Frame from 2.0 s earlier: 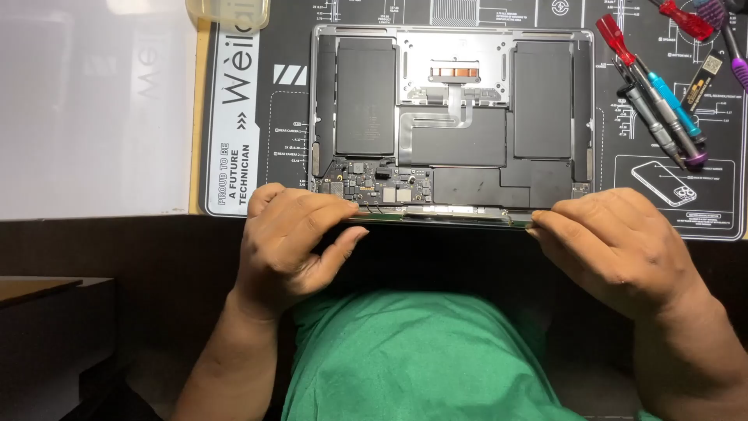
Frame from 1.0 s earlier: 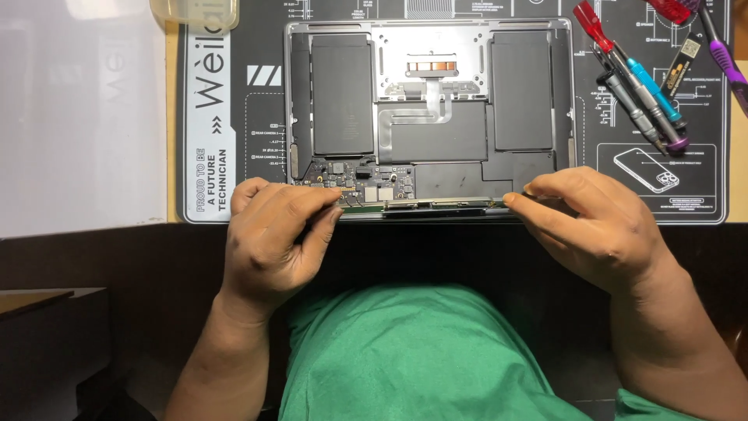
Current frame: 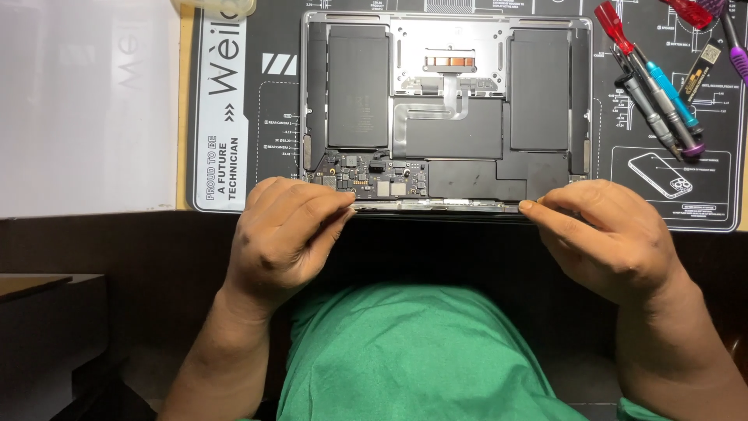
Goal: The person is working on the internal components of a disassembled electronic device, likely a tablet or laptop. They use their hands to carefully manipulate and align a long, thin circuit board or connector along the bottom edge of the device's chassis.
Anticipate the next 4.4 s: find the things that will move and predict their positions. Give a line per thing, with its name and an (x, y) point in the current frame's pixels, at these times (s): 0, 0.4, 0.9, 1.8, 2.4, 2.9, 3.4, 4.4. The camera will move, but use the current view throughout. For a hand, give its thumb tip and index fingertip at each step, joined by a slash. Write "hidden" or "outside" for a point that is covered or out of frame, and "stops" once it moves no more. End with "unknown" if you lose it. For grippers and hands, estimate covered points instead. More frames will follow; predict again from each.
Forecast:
long thin circuit board: (437, 207) (440, 205) (443, 204) (450, 202) (455, 203) (459, 205) stops
left hand: (346, 203)/(345, 205) (340, 190)/(343, 192) (363, 197)/(365, 194) (442, 193)/(430, 211) (457, 196)/(433, 209) (455, 200)/(436, 205) (427, 191)/(432, 215) (456, 216)/(442, 206)
right hand: (542, 209)/(529, 205) (539, 196)/(530, 189) (543, 202)/(528, 195) (548, 202)/(533, 193) (549, 204)/(535, 191) (550, 201)/(537, 194) (552, 208)/(537, 199) (552, 208)/(541, 202)

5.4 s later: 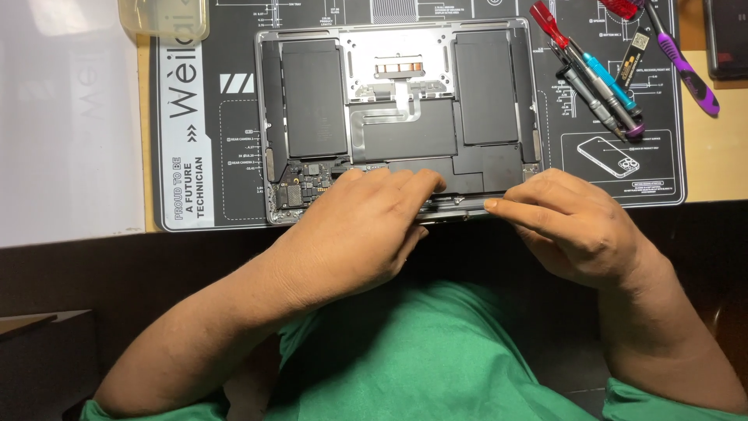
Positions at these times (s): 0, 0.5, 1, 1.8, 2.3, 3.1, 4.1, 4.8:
long thin circuit board: (423, 208) (431, 212) (423, 214) (433, 215) (432, 206) (409, 208) (406, 208) (402, 205)
left hand: (424, 227)/(439, 193) (426, 229)/(415, 221) (419, 224)/(435, 185) (400, 212)/(412, 226) (423, 196)/(412, 219) (395, 224)/(399, 214) (335, 210)/(337, 210) (324, 198)/(338, 205)
right hand: (510, 216)/(492, 203) (506, 203)/(493, 200) (502, 212)/(480, 206) (494, 209)/(484, 203) (499, 200)/(487, 196) (497, 202)/(477, 198) (502, 201)/(485, 198) (499, 205)/(487, 199)

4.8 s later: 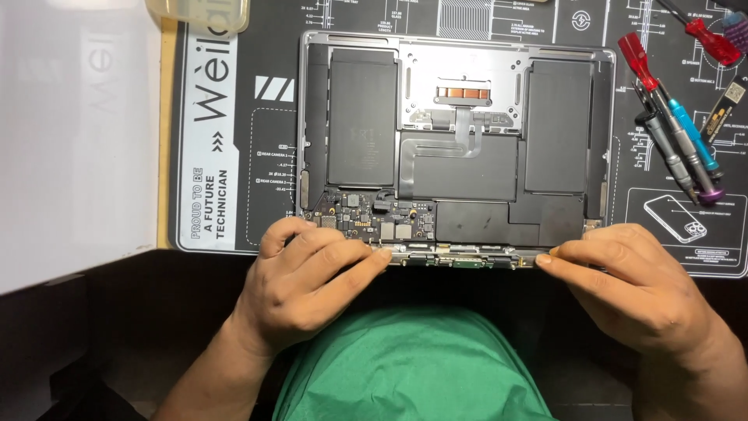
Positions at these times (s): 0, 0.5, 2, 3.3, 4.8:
long thin circuit board: (452, 258) (451, 259) (437, 258) (434, 261) (443, 258)
black tweezers: hidden hidden hidden (474, 255) (490, 247)
left hand: (370, 248)/(384, 256) (359, 246)/(373, 257) (360, 252)/(369, 269) (357, 255)/(372, 268) (412, 261)/(425, 252)
right hand: (556, 266)/(545, 259) (561, 272)/(544, 264) (735, 122)/(708, 129) (508, 252)/(503, 244) (514, 251)/(506, 234)

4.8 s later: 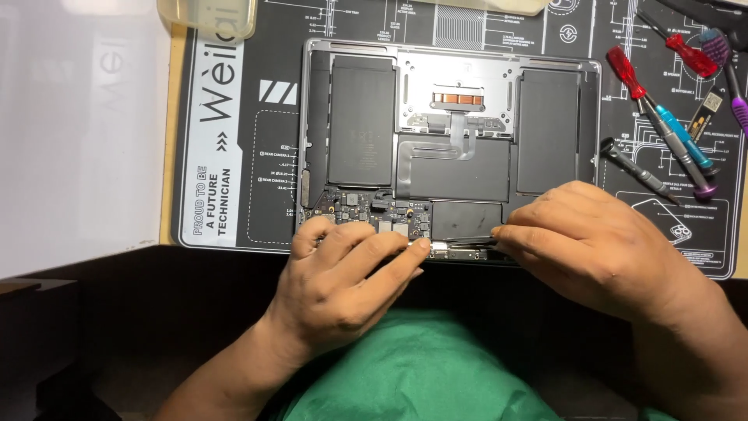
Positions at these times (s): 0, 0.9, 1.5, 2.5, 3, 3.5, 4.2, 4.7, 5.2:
black tweezers: (485, 241) (484, 242) hidden (630, 186) stops
left hand: (410, 254)/(423, 245) (421, 241)/(420, 248) (358, 247)/(356, 241) (354, 247)/(345, 247) (352, 244)/(342, 246) (348, 238)/(345, 242) (346, 240)/(338, 248) (363, 244)/(362, 241) (363, 239)/(363, 243)
right hand: (508, 247)/(500, 231) (499, 248)/(500, 236) (627, 216)/(621, 196) (540, 255)/(533, 253) (544, 254)/(527, 250) (552, 257)/(534, 250) (544, 254)/(531, 247) (539, 248)/(528, 247) (544, 250)/(534, 247)

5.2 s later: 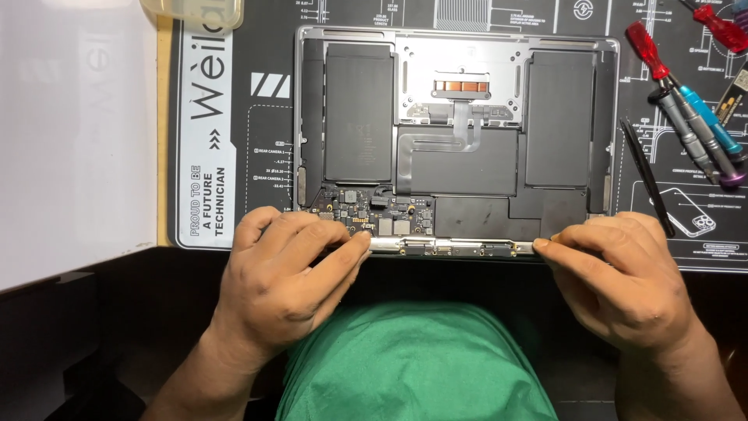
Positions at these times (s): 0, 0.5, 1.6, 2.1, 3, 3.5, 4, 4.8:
left hand: (360, 240)/(360, 244) (359, 248)/(359, 245) (353, 248)/(370, 248) (365, 246)/(372, 247) (382, 235)/(392, 236) (377, 235)/(392, 235) (373, 249)/(393, 247) (373, 268)/(397, 246)
right hand: (553, 245)/(542, 243) (570, 255)/(558, 243) (579, 261)/(565, 253) (552, 253)/(548, 248) (550, 249)/(535, 243) (543, 262)/(536, 245) (549, 279)/(537, 249) (556, 278)/(536, 260)

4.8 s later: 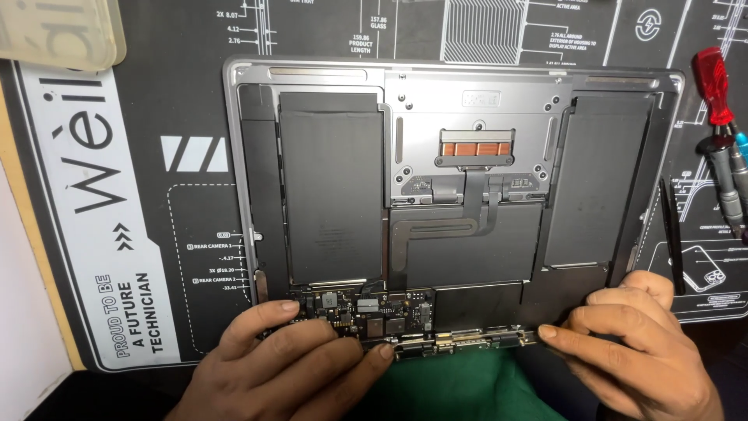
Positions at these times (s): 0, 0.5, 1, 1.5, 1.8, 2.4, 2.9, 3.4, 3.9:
left hand: (363, 377)/(392, 352) (365, 386)/(387, 359) (372, 386)/(384, 359) (370, 382)/(380, 360) (359, 381)/(381, 354) (359, 351)/(377, 352) (368, 353)/(379, 348) (382, 352)/(383, 355) (357, 367)/(392, 362)
right hand: (563, 349)/(543, 329) (556, 351)/(543, 336) (572, 351)/(542, 341) (565, 354)/(547, 340) (564, 339)/(546, 330) (566, 331)/(547, 326) (568, 337)/(545, 327) (549, 333)/(551, 323) (554, 337)/(544, 336)

